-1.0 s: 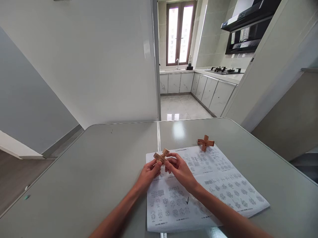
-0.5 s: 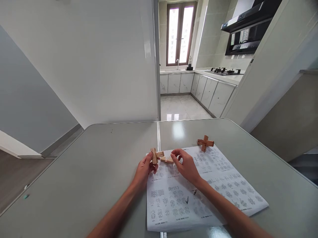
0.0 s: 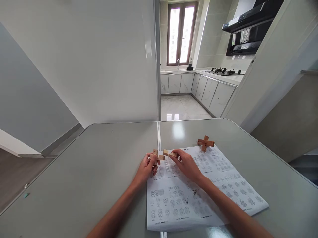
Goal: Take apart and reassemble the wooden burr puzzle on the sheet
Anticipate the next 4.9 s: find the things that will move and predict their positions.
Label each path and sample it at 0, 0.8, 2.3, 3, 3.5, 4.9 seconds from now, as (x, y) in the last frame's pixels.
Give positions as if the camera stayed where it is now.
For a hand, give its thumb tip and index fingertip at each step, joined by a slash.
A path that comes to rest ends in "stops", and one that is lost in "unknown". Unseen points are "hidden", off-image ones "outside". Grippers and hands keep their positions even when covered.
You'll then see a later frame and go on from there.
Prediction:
light wooden notched block: (169, 154) (163, 162) (162, 164) (163, 168) (189, 143) (197, 143)
light wooden block with two notches: (156, 156) (162, 163) (161, 165) (163, 168) (189, 143) (197, 143)
light wooden block with narrow waist: (160, 157) (162, 162) (161, 164) (163, 168) (189, 143) (197, 143)
left hand: (157, 155)/(158, 159) (160, 159)/(162, 154) (168, 173)/(166, 156) (167, 177)/(168, 157) (159, 156)/(157, 152) (157, 157)/(156, 156)
right hand: (172, 157)/(171, 157) (167, 164)/(166, 164) (169, 163)/(165, 160) (167, 163)/(168, 172) (185, 144)/(188, 146) (173, 150)/(173, 157)

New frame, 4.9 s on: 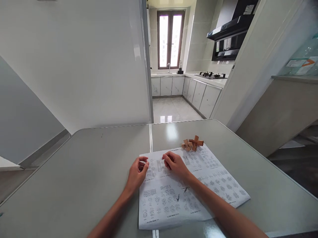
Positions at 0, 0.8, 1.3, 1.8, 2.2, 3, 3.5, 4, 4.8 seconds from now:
dark wooden slat with side notch: (196, 142) (197, 141) (197, 141) (180, 150) (160, 160) (155, 167) (156, 167) (155, 169) (158, 168)
dark wooden slat with side notch: (197, 142) (198, 142) (197, 142) (180, 150) (158, 160) (151, 168) (150, 169) (149, 170) (153, 174)
dark wooden slat with closed slot: (196, 142) (197, 141) (197, 141) (180, 150) (160, 161) (155, 169) (156, 169) (155, 169) (158, 175)
left hand: (149, 161)/(148, 160) (147, 160)/(147, 159) (147, 160)/(147, 159) (146, 160)/(146, 160) (158, 174)/(151, 154) (160, 184)/(155, 160) (160, 183)/(154, 158) (159, 180)/(154, 157) (159, 187)/(159, 162)
right hand: (164, 154)/(165, 160) (202, 138)/(205, 140) (199, 139)/(201, 142) unknown

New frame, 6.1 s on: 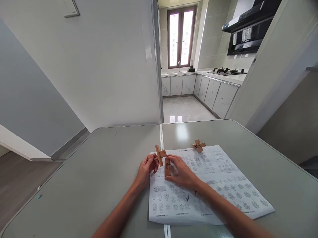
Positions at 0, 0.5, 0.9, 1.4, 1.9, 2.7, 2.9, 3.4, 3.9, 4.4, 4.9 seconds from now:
dark wooden slat with side notch: (167, 167) (167, 168) (167, 168) (167, 168) (163, 166) (160, 169) (155, 167) (149, 164) (147, 161) stops
dark wooden slat with side notch: (160, 155) (168, 166) (149, 153) (159, 173) (157, 168) hidden hidden hidden hidden hidden (143, 162)
dark wooden slat with closed slot: (159, 155) (167, 169) (179, 157) (176, 166) (170, 165) (164, 166) (158, 163) (152, 161) stops
light wooden notched block: (199, 145) (199, 145) (199, 145) (199, 145) (199, 145) (199, 145) (199, 145) (199, 145) (197, 145) (195, 142) (170, 156)
light wooden block with two notches: (199, 145) (199, 145) (199, 145) (199, 145) (199, 145) (199, 145) (199, 145) (199, 145) (197, 145) (195, 142) (170, 156)
light wooden block with narrow waist: (199, 145) (199, 145) (199, 145) (199, 145) (199, 145) (199, 145) (199, 145) (199, 145) (197, 145) (195, 142) (170, 156)
left hand: (154, 155)/(157, 161) (162, 161)/(163, 169) (147, 151)/(148, 161) (158, 160)/(157, 167) (163, 169)/(162, 160) (170, 177)/(166, 158) (165, 171)/(160, 156) (161, 166)/(153, 153) (161, 165)/(154, 152) (159, 163)/(154, 152) (164, 168)/(161, 155)
right hand: (167, 178)/(166, 159) (168, 177)/(165, 156) (173, 167)/(175, 147) (171, 179)/(169, 156) (166, 182)/(162, 159) (175, 157)/(172, 154) (175, 155)/(172, 155) (187, 146)/(187, 143) (190, 144)/(193, 142) (192, 143)/(193, 143) (177, 152)/(176, 160)

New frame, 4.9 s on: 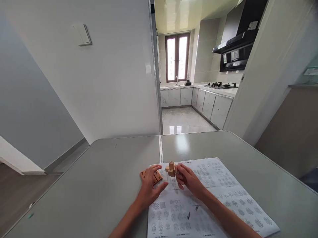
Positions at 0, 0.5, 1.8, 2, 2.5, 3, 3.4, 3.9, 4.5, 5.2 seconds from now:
light wooden notched block: (171, 169) (165, 178) (164, 178) (164, 178) (164, 179) (171, 178) (171, 181) (174, 183) (174, 183) (169, 183)
light wooden block with two notches: (171, 169) (165, 178) (165, 178) (165, 178) (166, 179) (163, 178) (157, 173) (166, 184) (167, 181) (164, 181)
light wooden block with narrow waist: (171, 169) (165, 178) (167, 177) (167, 177) (168, 177) (164, 177) (157, 168) (167, 179) (181, 182) (174, 183)
left hand: (166, 182)/(163, 168) (169, 188)/(164, 167) (164, 178)/(169, 174) (162, 177)/(170, 176) (165, 179)/(171, 175) (161, 176)/(166, 173) (163, 179)/(156, 162) (169, 192)/(165, 171) (170, 192)/(165, 169) (163, 192)/(158, 168)
right hand: (178, 165)/(178, 173) (172, 176)/(170, 179) (171, 179)/(167, 177) (172, 179)/(167, 177) (168, 191)/(166, 170) (170, 187)/(170, 168) (170, 190)/(170, 174) (173, 177)/(172, 179) (178, 171)/(184, 178) (171, 192)/(167, 173)

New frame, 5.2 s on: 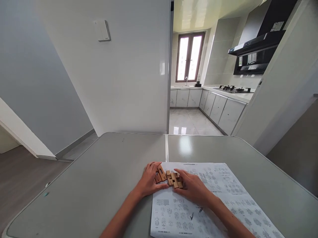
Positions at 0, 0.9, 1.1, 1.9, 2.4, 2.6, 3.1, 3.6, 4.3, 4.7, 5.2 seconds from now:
dark wooden slat with side notch: (158, 177) (154, 175) (154, 175) (154, 175) (154, 175) (154, 175) (154, 175) (154, 176) (154, 177) (151, 174) (150, 180)
dark wooden slat with closed slot: (162, 173) (160, 175) (160, 175) (160, 175) (160, 175) (160, 175) (160, 175) (160, 175) (158, 175) (155, 172) (154, 178)
light wooden notched block: (174, 180) (170, 173) stops
light wooden block with two notches: (169, 178) (166, 172) stops
light wooden block with narrow waist: (179, 180) (175, 172) stops
left hand: (168, 188)/(164, 164) (150, 159)/(149, 158) (149, 159)/(149, 158) (146, 159)/(146, 158) (146, 159)/(146, 159) (147, 160)/(146, 159) (147, 161)/(148, 160) (158, 170)/(159, 166) (162, 186)/(160, 166) (160, 180)/(154, 162) (160, 187)/(153, 169)
right hand: (176, 189)/(173, 170) (181, 171)/(178, 171) (183, 167)/(184, 175) (188, 169)/(195, 174) (188, 169)/(195, 175) (188, 169)/(194, 175) (187, 170)/(194, 175) stops

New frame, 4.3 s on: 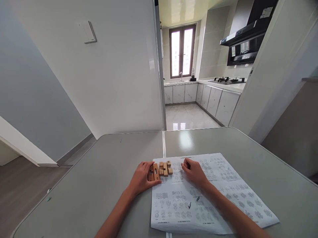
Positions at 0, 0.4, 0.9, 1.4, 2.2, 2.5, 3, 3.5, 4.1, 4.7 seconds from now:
dark wooden slat with side notch: (151, 174) (148, 171) (148, 177) (166, 206) (188, 187) stops
dark wooden slat with side notch: hidden hidden hidden hidden (180, 188) (180, 187) (170, 158) (171, 157) (178, 163) (178, 166)
dark wooden slat with closed slot: (156, 172) (153, 169) (152, 175) (172, 203) (194, 187) (195, 188) (190, 160) (186, 159) (186, 161) (184, 168)
left hand: (160, 182)/(156, 163) (157, 176)/(151, 160) (158, 182)/(150, 166) (179, 222)/(171, 187) (192, 209)/(187, 173) (186, 206)/(184, 174) (162, 153)/(173, 152) (166, 152)/(173, 153) (175, 160)/(179, 161) (174, 161)/(179, 164)
right hand: (183, 164)/(189, 169) (182, 165)/(188, 169) (182, 165)/(188, 170) (182, 166)/(187, 169) (195, 187)/(192, 177) (197, 202)/(188, 178) (194, 164)/(188, 157) (189, 164)/(186, 157) (186, 170)/(189, 158) (183, 181)/(187, 163)

